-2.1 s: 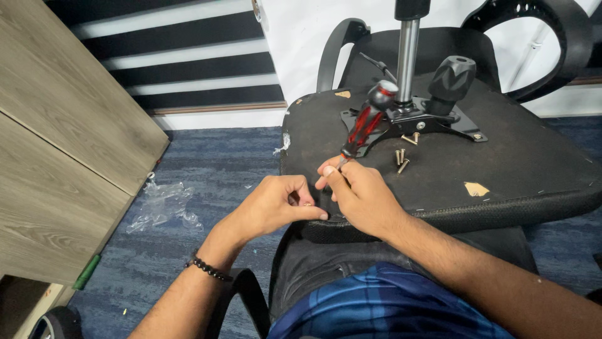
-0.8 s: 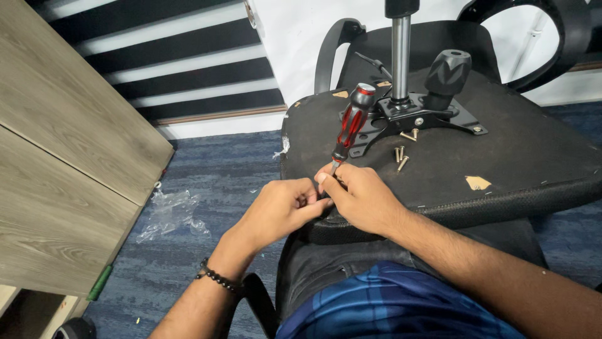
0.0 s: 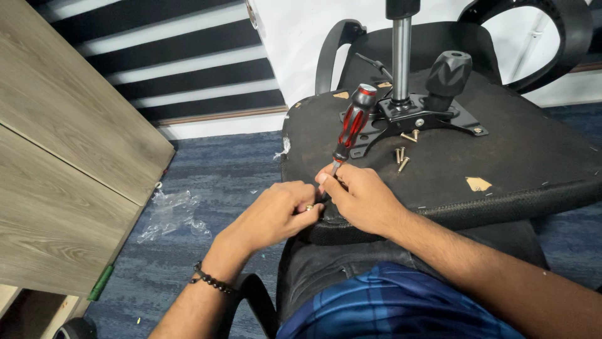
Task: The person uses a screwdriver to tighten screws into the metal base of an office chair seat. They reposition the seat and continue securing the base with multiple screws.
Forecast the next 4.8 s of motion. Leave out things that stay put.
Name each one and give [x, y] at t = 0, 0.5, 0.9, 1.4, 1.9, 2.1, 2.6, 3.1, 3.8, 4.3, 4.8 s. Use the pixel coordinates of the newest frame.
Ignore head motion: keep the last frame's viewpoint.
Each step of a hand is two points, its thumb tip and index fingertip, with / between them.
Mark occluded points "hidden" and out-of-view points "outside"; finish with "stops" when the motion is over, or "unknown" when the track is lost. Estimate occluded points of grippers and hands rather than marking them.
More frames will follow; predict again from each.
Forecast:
red and black screwdriver: [349, 133] [351, 136] [351, 135] [335, 146] [332, 142] [335, 148] [339, 138] [342, 138] [343, 139] [344, 137] [385, 103]
left hand: [323, 210]/[303, 207] [312, 216]/[298, 219] [317, 211]/[307, 212] [322, 215]/[313, 206] [313, 214]/[314, 210] [319, 216]/[304, 212] [321, 220]/[314, 207] [322, 213]/[303, 211] [316, 216]/[307, 218] [319, 199]/[301, 206] [322, 192]/[303, 203]
right hand: [322, 178]/[324, 188] [321, 179]/[324, 193] [321, 180]/[320, 189] [313, 195]/[319, 202] [319, 189]/[325, 195] [316, 193]/[324, 196] [313, 185]/[322, 201] [315, 184]/[329, 197] [316, 186]/[332, 199] [318, 182]/[332, 197] [367, 136]/[369, 142]

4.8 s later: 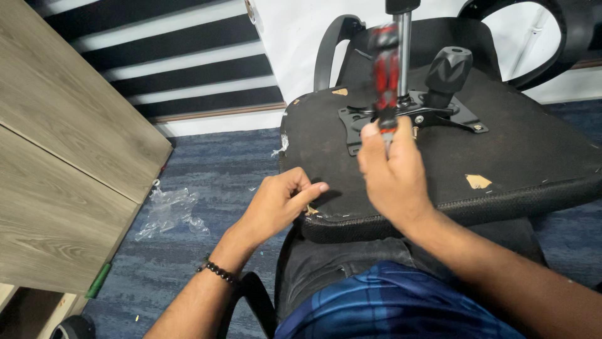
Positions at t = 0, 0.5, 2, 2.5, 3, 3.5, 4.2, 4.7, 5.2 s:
red and black screwdriver: [387, 99] [464, 65] [427, 158] [424, 140] [413, 139] [403, 140] [412, 148] [415, 152] [418, 153]
left hand: [322, 189]/[302, 200] [352, 175]/[329, 185] [393, 156]/[377, 123] [395, 161]/[387, 134] [396, 164]/[380, 130] [397, 169]/[386, 136] [407, 173]/[399, 157] [409, 169]/[401, 162] [410, 172]/[401, 163]
right hand: [368, 132]/[370, 138] [437, 80]/[447, 77] [424, 166]/[438, 160] [414, 148]/[420, 133] [410, 147]/[406, 134] [402, 148]/[392, 132] [407, 158]/[397, 139] [413, 159]/[405, 145] [417, 160]/[410, 147]

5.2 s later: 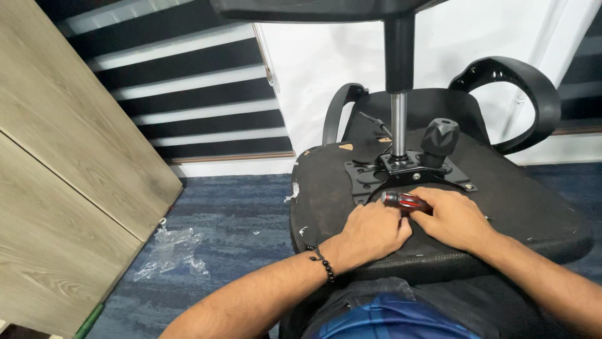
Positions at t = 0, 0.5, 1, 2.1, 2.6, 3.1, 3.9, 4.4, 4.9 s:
red and black screwdriver: [414, 203] [423, 211] [424, 213] [433, 205] [428, 212] [429, 234] [429, 234] [430, 236] [451, 241]
bunch of metal screws: hidden hidden hidden [359, 201] [350, 209] [318, 215] hidden hidden hidden
left hand: [407, 221]/[398, 212] [406, 220]/[389, 225] [401, 219]/[383, 231] [372, 185]/[366, 187] [347, 170]/[337, 191] [318, 166]/[307, 183] [287, 176]/[286, 206] [286, 179]/[307, 200] [297, 182]/[295, 210]
right hand: [414, 210]/[406, 198] [418, 217]/[421, 208] [419, 220]/[423, 212] [425, 208]/[428, 201] [424, 218]/[427, 213] [429, 236]/[428, 224] [430, 239]/[426, 227] [422, 236]/[422, 228] [437, 241]/[437, 233]

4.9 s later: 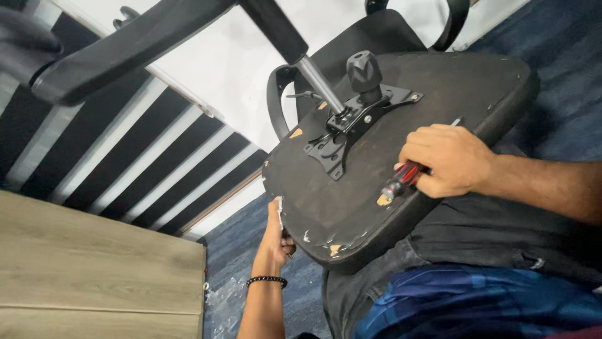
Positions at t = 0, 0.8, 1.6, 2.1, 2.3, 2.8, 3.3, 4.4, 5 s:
red and black screwdriver: [409, 173] [408, 157] [377, 166] [370, 169] [350, 189] stops
bunch of metal screws: hidden hidden hidden hidden hidden hidden outside [280, 214] hidden
left hand: [276, 195]/[291, 220] [282, 196]/[298, 224] [278, 194]/[283, 216] [348, 177]/[346, 193] [359, 179]/[356, 191] [301, 207]/[361, 215] outside [264, 174]/[295, 219] [302, 187]/[300, 198]
right hand: [412, 173]/[407, 166] [427, 151]/[417, 140] [399, 164]/[393, 144] [402, 162]/[391, 135] [414, 85]/[396, 79] [422, 71]/[425, 57] [426, 66]/[434, 49] [422, 89]/[432, 70] [387, 205]/[376, 154]

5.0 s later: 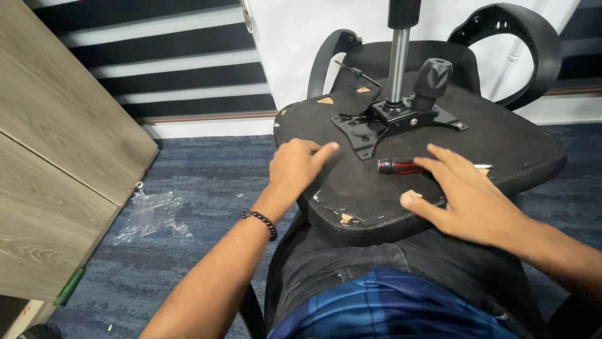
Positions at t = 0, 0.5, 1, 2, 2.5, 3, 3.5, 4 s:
red and black screwdriver: [412, 167] [414, 160] [380, 188] [323, 203] [349, 209] [387, 205] [525, 158] [541, 182]
black office chair seat with metal base: [414, 143] [414, 143] [414, 143] [416, 143] [423, 139] [425, 138] stops
left hand: [334, 147]/[320, 156] [320, 143]/[310, 148] [297, 144]/[281, 137] [277, 155]/[278, 159] [285, 160]/[282, 164] [267, 135]/[273, 148] [297, 126]/[294, 130] [296, 125]/[287, 147]
right hand: [408, 205]/[420, 159] [408, 170]/[418, 153] [362, 194]/[376, 187] [319, 217]/[330, 186] [345, 222]/[346, 186] [364, 220]/[373, 193] [496, 161]/[523, 183] [506, 167]/[523, 188]

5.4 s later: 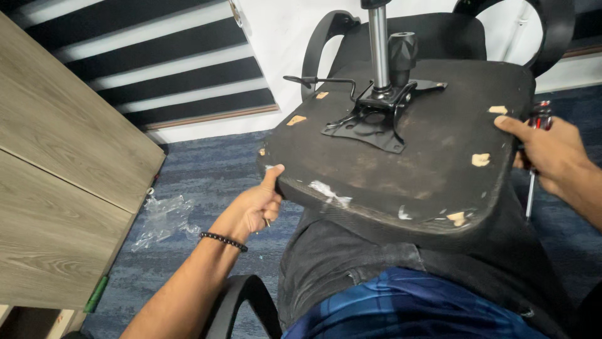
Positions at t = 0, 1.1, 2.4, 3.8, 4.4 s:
red and black screwdriver: [539, 141] [552, 169] [562, 128] [432, 172] [432, 167]
black office chair seat with metal base: [398, 137] [403, 138] [418, 141] [420, 146] [420, 146]
bunch of metal screws: [267, 221] [256, 203] hidden hidden hidden
left hand: [280, 164]/[274, 190] [273, 153]/[263, 178] [282, 173]/[272, 196] [374, 157]/[364, 153] [368, 151]/[356, 164]
right hand: [500, 122]/[506, 129] [495, 156]/[502, 169] [523, 122]/[533, 143] [410, 184]/[418, 165] [420, 177]/[432, 166]

